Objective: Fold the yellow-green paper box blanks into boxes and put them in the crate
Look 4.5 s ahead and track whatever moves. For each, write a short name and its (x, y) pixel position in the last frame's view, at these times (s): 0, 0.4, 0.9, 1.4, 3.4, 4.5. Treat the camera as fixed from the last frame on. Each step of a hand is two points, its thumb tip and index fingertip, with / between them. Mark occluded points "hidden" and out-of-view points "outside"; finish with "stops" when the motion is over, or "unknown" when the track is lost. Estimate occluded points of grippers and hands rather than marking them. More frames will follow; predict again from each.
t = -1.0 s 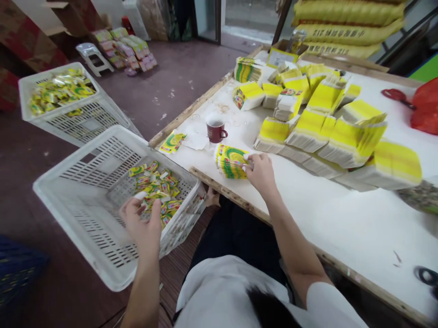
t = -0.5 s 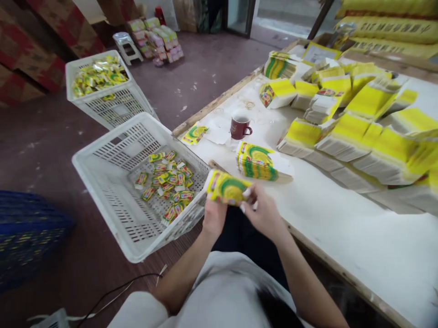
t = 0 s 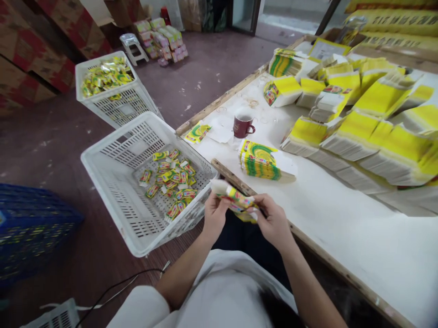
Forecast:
yellow-green paper box blank: (237, 200) (234, 214) (247, 212) (242, 208) (180, 174) hidden
yellow-green paper box blank: (264, 154) (264, 154) (264, 154) (264, 154) (262, 154) (232, 197)
left hand: (226, 201)/(231, 195) (234, 229)/(235, 189) (255, 232)/(245, 199) (243, 224)/(238, 193) (183, 181)/(167, 175) unknown
right hand: (247, 210)/(246, 205) (258, 212)/(249, 216) (259, 202)/(267, 185) (255, 205)/(246, 192) (271, 166)/(273, 159) (241, 213)/(240, 203)

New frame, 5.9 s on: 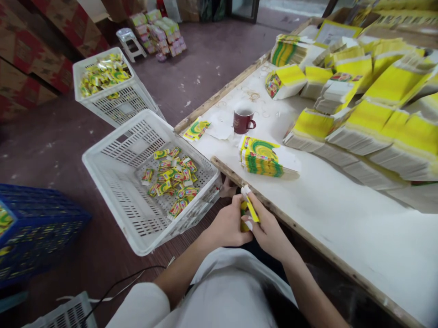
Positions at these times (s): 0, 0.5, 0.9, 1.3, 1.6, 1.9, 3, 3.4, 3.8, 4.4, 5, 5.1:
yellow-green paper box blank: (248, 211) (237, 203) (235, 200) (235, 205) (236, 204) (238, 204) hidden hidden hidden hidden hidden hidden
yellow-green paper box blank: (264, 150) (264, 150) (264, 150) (264, 150) (264, 150) (264, 150) (263, 152) (235, 180) (221, 202) (241, 207) (252, 221) (251, 220)
left hand: (251, 231)/(250, 200) (237, 202)/(221, 187) (228, 195)/(217, 189) (229, 196)/(220, 191) (231, 197)/(222, 191) (234, 197)/(225, 190) unknown
right hand: (248, 216)/(244, 191) (253, 213)/(258, 188) (248, 211)/(245, 189) (253, 214)/(241, 207) (250, 214)/(243, 205) (254, 214)/(246, 207) (272, 159)/(274, 155) (255, 191)/(259, 182) (233, 222)/(235, 207) (264, 213)/(250, 216) (251, 212)/(243, 193) (253, 212)/(245, 192)

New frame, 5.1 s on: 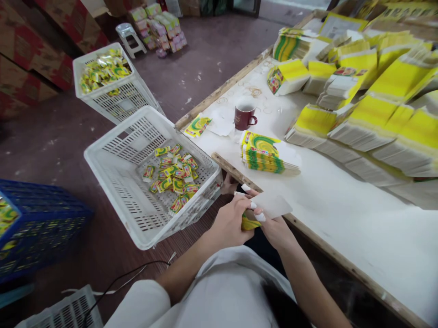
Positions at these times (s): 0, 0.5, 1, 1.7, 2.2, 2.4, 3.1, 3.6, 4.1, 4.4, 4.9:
yellow-green paper box blank: (252, 215) (241, 201) (242, 206) (233, 187) hidden hidden hidden hidden hidden hidden hidden
yellow-green paper box blank: (265, 146) (265, 146) (265, 146) (265, 146) (263, 144) (254, 152) (242, 198) (244, 203) (248, 211) (250, 200) (247, 205)
left hand: (252, 227)/(254, 207) (238, 215)/(238, 193) (239, 218)/(240, 196) (235, 197)/(224, 176) (227, 194)/(221, 183) (227, 200)/(228, 175) (225, 194)/(232, 187) (253, 221)/(246, 191) (249, 226)/(251, 200) (242, 215)/(241, 191) (247, 220)/(242, 194)
right hand: (253, 207)/(246, 188) (253, 209)/(246, 188) (254, 216)/(245, 208) (253, 195)/(263, 174) (272, 153)/(278, 150) (264, 171)/(269, 165) (264, 202)/(259, 202) (259, 202)/(272, 178) (249, 211)/(247, 186) (264, 206)/(260, 184) (263, 214)/(254, 205)

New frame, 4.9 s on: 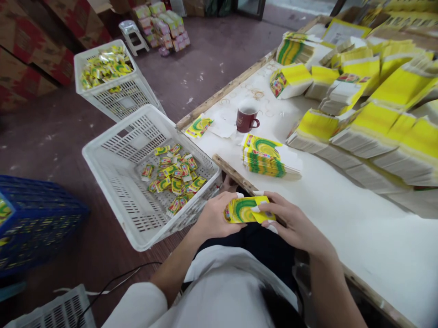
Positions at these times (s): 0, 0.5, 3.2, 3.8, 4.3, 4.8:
yellow-green paper box blank: (266, 148) (266, 148) (240, 205) stops
left hand: (246, 224)/(242, 198) (245, 221)/(240, 195) (234, 228)/(232, 184) (238, 214)/(234, 192) (233, 211)/(235, 190) (238, 216)/(239, 190)
right hand: (263, 218)/(255, 209) (256, 216)/(252, 204) (240, 210)/(235, 211) (238, 209)/(233, 182) (244, 211)/(232, 200) (247, 216)/(237, 208)

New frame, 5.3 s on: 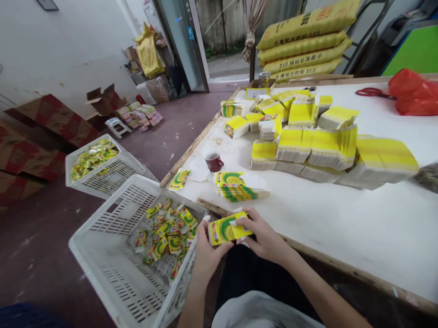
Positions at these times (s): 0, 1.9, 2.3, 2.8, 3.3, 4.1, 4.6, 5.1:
yellow-green paper box blank: (233, 179) (233, 180) (217, 216) (202, 245) (206, 237) (215, 238) (223, 241) (232, 244)
left hand: (227, 239)/(212, 221) (187, 232)/(177, 229) (196, 244)/(201, 219) (180, 252)/(202, 231) (185, 242)/(205, 225) (213, 237)/(211, 236) (232, 254)/(221, 227) (236, 254)/(230, 233)
right hand: (241, 239)/(232, 228) (241, 187)/(242, 183) (240, 218)/(239, 215) (228, 259)/(227, 256) (224, 253)/(228, 245) (230, 238)/(231, 240) (228, 242)/(227, 224) (227, 238)/(220, 218)

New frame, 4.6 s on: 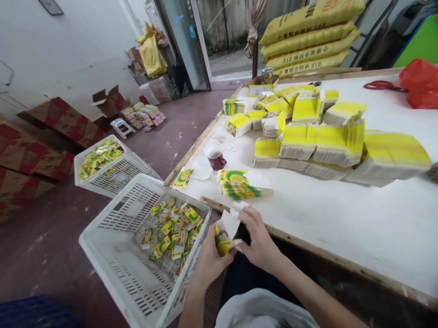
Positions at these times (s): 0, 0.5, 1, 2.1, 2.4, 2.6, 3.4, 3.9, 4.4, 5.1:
yellow-green paper box blank: (225, 236) (235, 240) (229, 234) (226, 220) (224, 221) (225, 221) hidden hidden hidden hidden
yellow-green paper box blank: (236, 179) (236, 179) (236, 179) (236, 179) (236, 179) (236, 179) (237, 183) (241, 184) (237, 183) (214, 224)
left hand: (235, 250)/(224, 223) (239, 250)/(233, 229) (234, 245)/(226, 225) (228, 230)/(207, 213) (216, 222)/(207, 214) (220, 223)/(211, 214) (185, 235)/(176, 231) (210, 229)/(204, 223) (219, 233)/(214, 216) (202, 229)/(217, 221)
right hand: (231, 238)/(230, 220) (230, 234)/(223, 215) (239, 238)/(225, 230) (237, 225)/(231, 219) (236, 227)/(231, 222) (237, 228)/(234, 214) (245, 196)/(230, 177) (255, 187)/(252, 177) (252, 195)/(253, 187) (229, 237)/(230, 230)

